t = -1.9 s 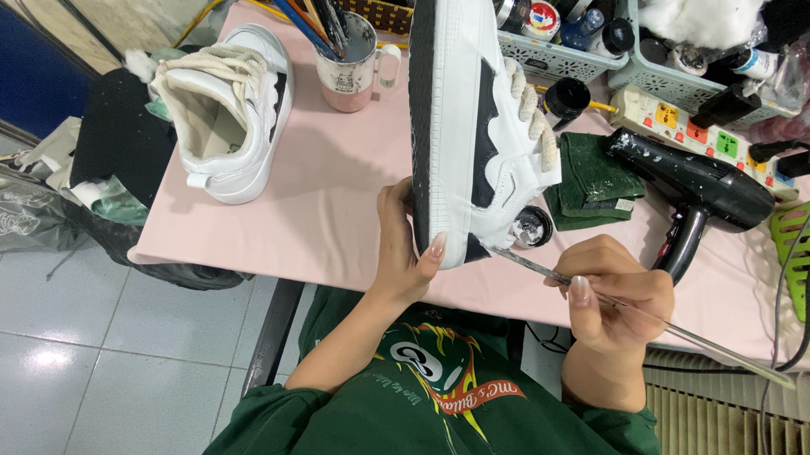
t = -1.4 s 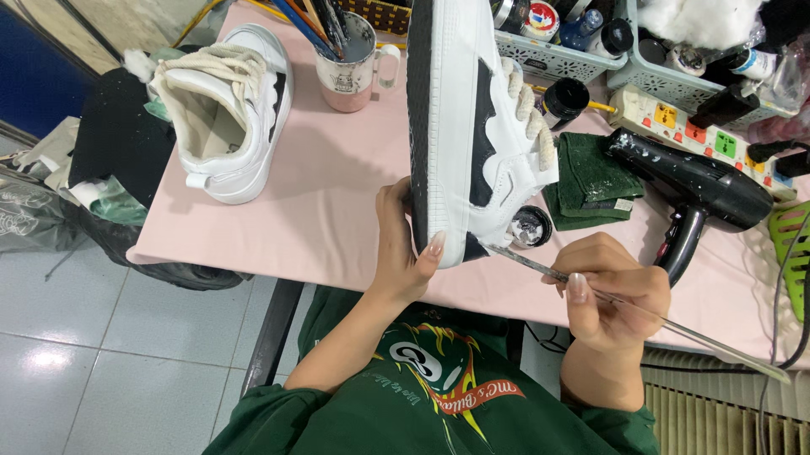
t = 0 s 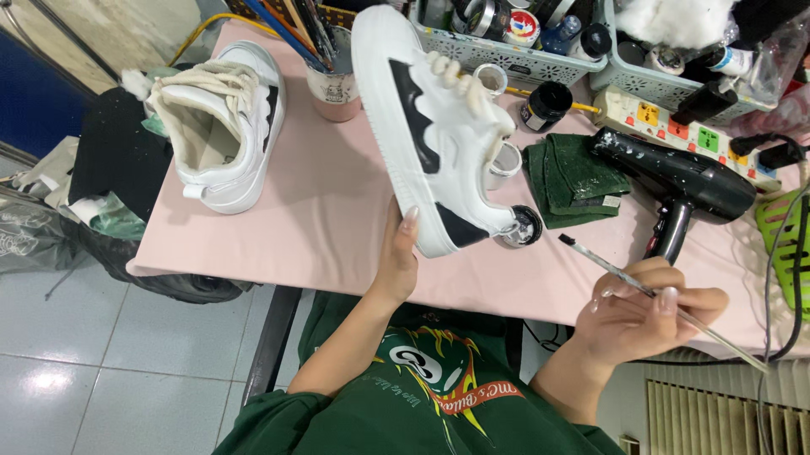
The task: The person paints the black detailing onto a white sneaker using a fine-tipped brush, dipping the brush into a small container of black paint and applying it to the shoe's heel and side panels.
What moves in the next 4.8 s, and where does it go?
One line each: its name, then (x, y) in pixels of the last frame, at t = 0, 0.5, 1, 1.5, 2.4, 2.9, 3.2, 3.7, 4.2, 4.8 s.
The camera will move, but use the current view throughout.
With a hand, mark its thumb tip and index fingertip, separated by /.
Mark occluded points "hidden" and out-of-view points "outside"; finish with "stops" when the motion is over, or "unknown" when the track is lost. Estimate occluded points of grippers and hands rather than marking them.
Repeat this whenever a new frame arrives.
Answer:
white sneaker with black panels: (433, 133) (460, 166) (464, 169) (448, 169) (438, 164) stops
long thin paintbrush: (658, 297) (654, 306) (608, 322) (586, 317) (571, 274) (593, 276) (572, 289) (579, 305) (568, 305) (572, 309)
left hand: (411, 215)/(420, 187) (401, 207)/(439, 187) (402, 209)/(440, 191) (409, 208)/(445, 190) (399, 209)/(440, 180) (395, 206)/(434, 184) stops
right hand: (666, 290)/(668, 295) (662, 296)/(661, 302) (606, 308)/(624, 313) (572, 289)/(591, 297) (529, 241)/(559, 251) (556, 242)/(584, 251) (532, 251)/(563, 261) (533, 262)/(559, 269) (528, 259)/(553, 267) (527, 265)/(552, 271)

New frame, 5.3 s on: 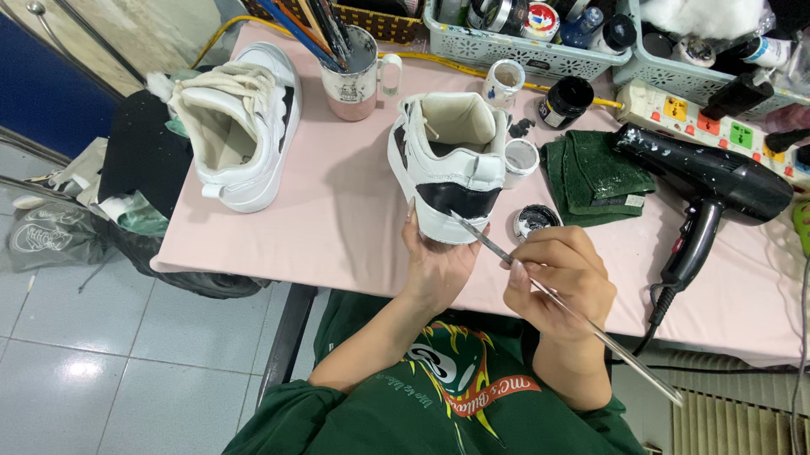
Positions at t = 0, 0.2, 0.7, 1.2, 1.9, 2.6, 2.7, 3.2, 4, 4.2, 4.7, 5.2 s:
white sneaker with black panels: (448, 164) (447, 165) (446, 165) (436, 160) (431, 165) stops
long thin paintbrush: (562, 303) (561, 304) (562, 302) (595, 284) (603, 256) (585, 252) (584, 260) (641, 263) (596, 250) (599, 251) (583, 241) (588, 237)
black jar lid holding paint: (537, 224) (537, 224) (537, 224) (537, 224) (537, 224) (537, 224) (537, 224) (537, 224) (537, 224) (544, 224) (533, 203) (523, 211)
left hand: (407, 207)/(449, 184) (407, 206)/(448, 184) (408, 208)/(446, 186) (391, 203)/(435, 184) (384, 206)/(429, 187) (380, 208)/(428, 189) (381, 207)/(427, 188) (378, 206)/(435, 191) (388, 208)/(438, 192) stops
right hand: (512, 252)/(540, 260) (512, 252)/(540, 261) (516, 253)/(540, 261) (556, 246)/(589, 256) (583, 246)/(605, 245) (560, 241)/(588, 245) (560, 250)/(591, 250) (631, 252)/(654, 258) (568, 232)/(578, 235) (571, 231)/(581, 235) (559, 222)/(566, 230) (564, 216)/(570, 225)

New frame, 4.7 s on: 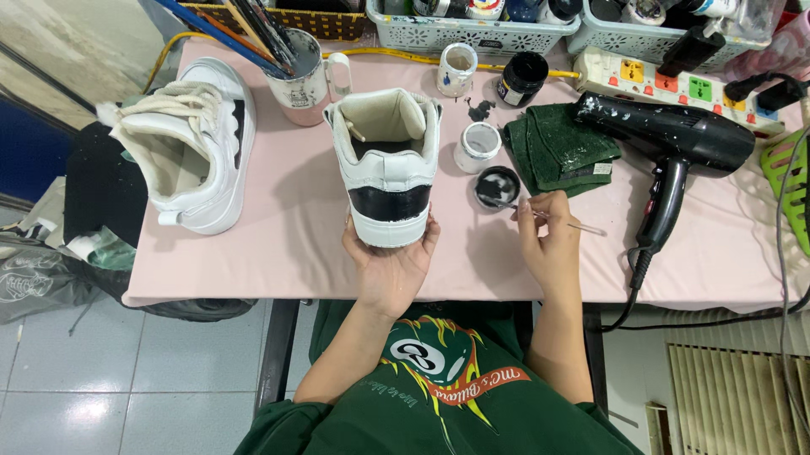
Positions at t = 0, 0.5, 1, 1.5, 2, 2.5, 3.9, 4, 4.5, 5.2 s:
long thin paintbrush: (551, 219) (554, 214) (542, 210) (555, 247) (537, 253) (527, 271) (536, 205) (539, 210) (547, 262) (535, 276)
black jar lid holding paint: (497, 187) (489, 197) stops
right hand: (525, 203)/(533, 210) (528, 196)/(536, 205) (521, 197)/(528, 201) (545, 235)/(566, 238) (507, 236)/(535, 236) (491, 252)/(525, 253) (541, 181)/(550, 196) (551, 186)/(554, 208) (544, 232)/(555, 250) (527, 242)/(543, 261)

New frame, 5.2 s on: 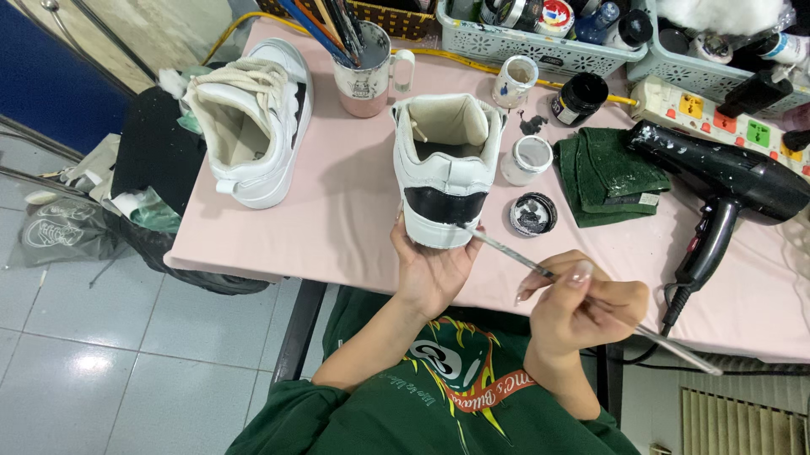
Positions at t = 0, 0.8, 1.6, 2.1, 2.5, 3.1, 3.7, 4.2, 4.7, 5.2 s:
long thin paintbrush: (585, 296) (572, 318) (585, 304) (580, 292) (566, 307) (577, 280) (613, 246) (693, 206) (636, 92) (730, 146)
left hand: (399, 210)/(443, 188) (401, 214)/(443, 193) (400, 203)/(469, 189) (394, 207)/(466, 196) (390, 208)/(463, 196) (391, 207)/(465, 197) (394, 209)/(463, 196) (394, 209)/(466, 197) stops
right hand: (581, 260)/(595, 282) (558, 273)/(557, 299) (587, 271)/(596, 289) (573, 254)/(584, 269) (561, 263)/(540, 288) (575, 249)/(585, 266) (593, 228)/(600, 234) (690, 190)/(690, 207) (610, 71)/(629, 82) (712, 134)/(733, 146)

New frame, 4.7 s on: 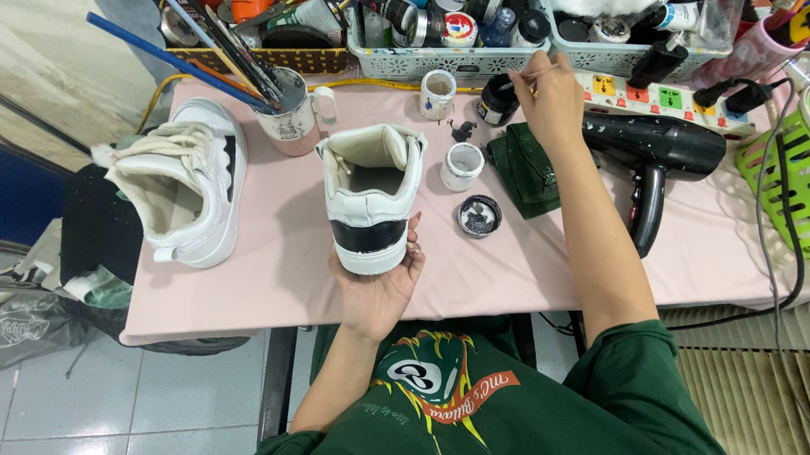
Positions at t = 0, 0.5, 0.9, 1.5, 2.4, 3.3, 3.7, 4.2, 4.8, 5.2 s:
long thin paintbrush: (538, 86) (621, 121) (587, 225) (528, 239) (528, 243) (539, 275) (514, 266) (506, 309) (513, 297) (512, 291)
right hand: (510, 71)/(529, 78) (603, 113)/(623, 120) (564, 216)/(584, 216) (514, 236)/(525, 230) (517, 240)/(527, 233) (539, 261)/(555, 268) (500, 246)/(520, 253) (483, 278)/(502, 289) (487, 265)/(510, 274) (495, 262)/(518, 272)

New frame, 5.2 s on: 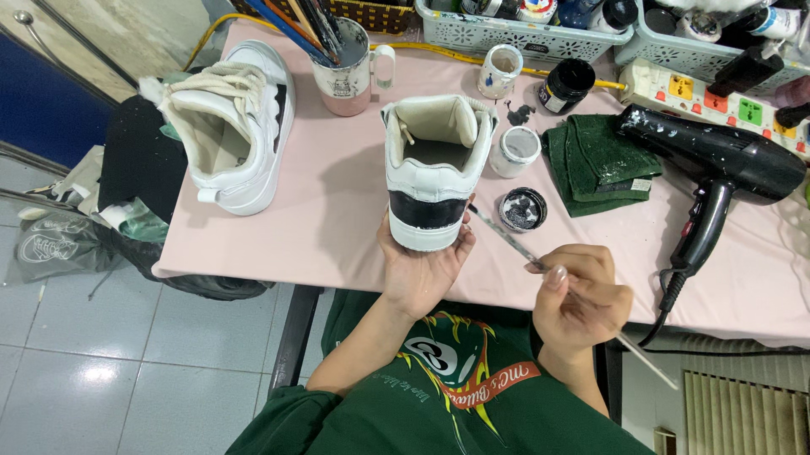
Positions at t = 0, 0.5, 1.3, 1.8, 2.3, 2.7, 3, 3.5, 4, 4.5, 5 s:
white sneaker with black panels: (434, 171) (434, 171) (434, 171) (436, 173) (433, 172) (416, 173) stops
long thin paintbrush: (570, 294) (549, 317) (567, 300) (534, 318) (567, 297) (551, 297) (533, 302) (540, 309) (616, 231) (599, 217) (593, 230)
left hand: (386, 205)/(454, 194) (385, 205)/(453, 190) (386, 206)/(451, 195) (388, 205)/(453, 191) (386, 206)/(454, 193) (371, 211)/(447, 197) stops
right hand: (554, 261)/(579, 275) (525, 280)/(533, 298) (547, 263)/(572, 275) (513, 280)/(529, 293) (550, 262)/(576, 276) (535, 264)/(557, 275) (510, 264)/(532, 273) (530, 284)/(547, 293) (588, 218)/(611, 218) (572, 207)/(590, 207) (566, 220)/(586, 217)

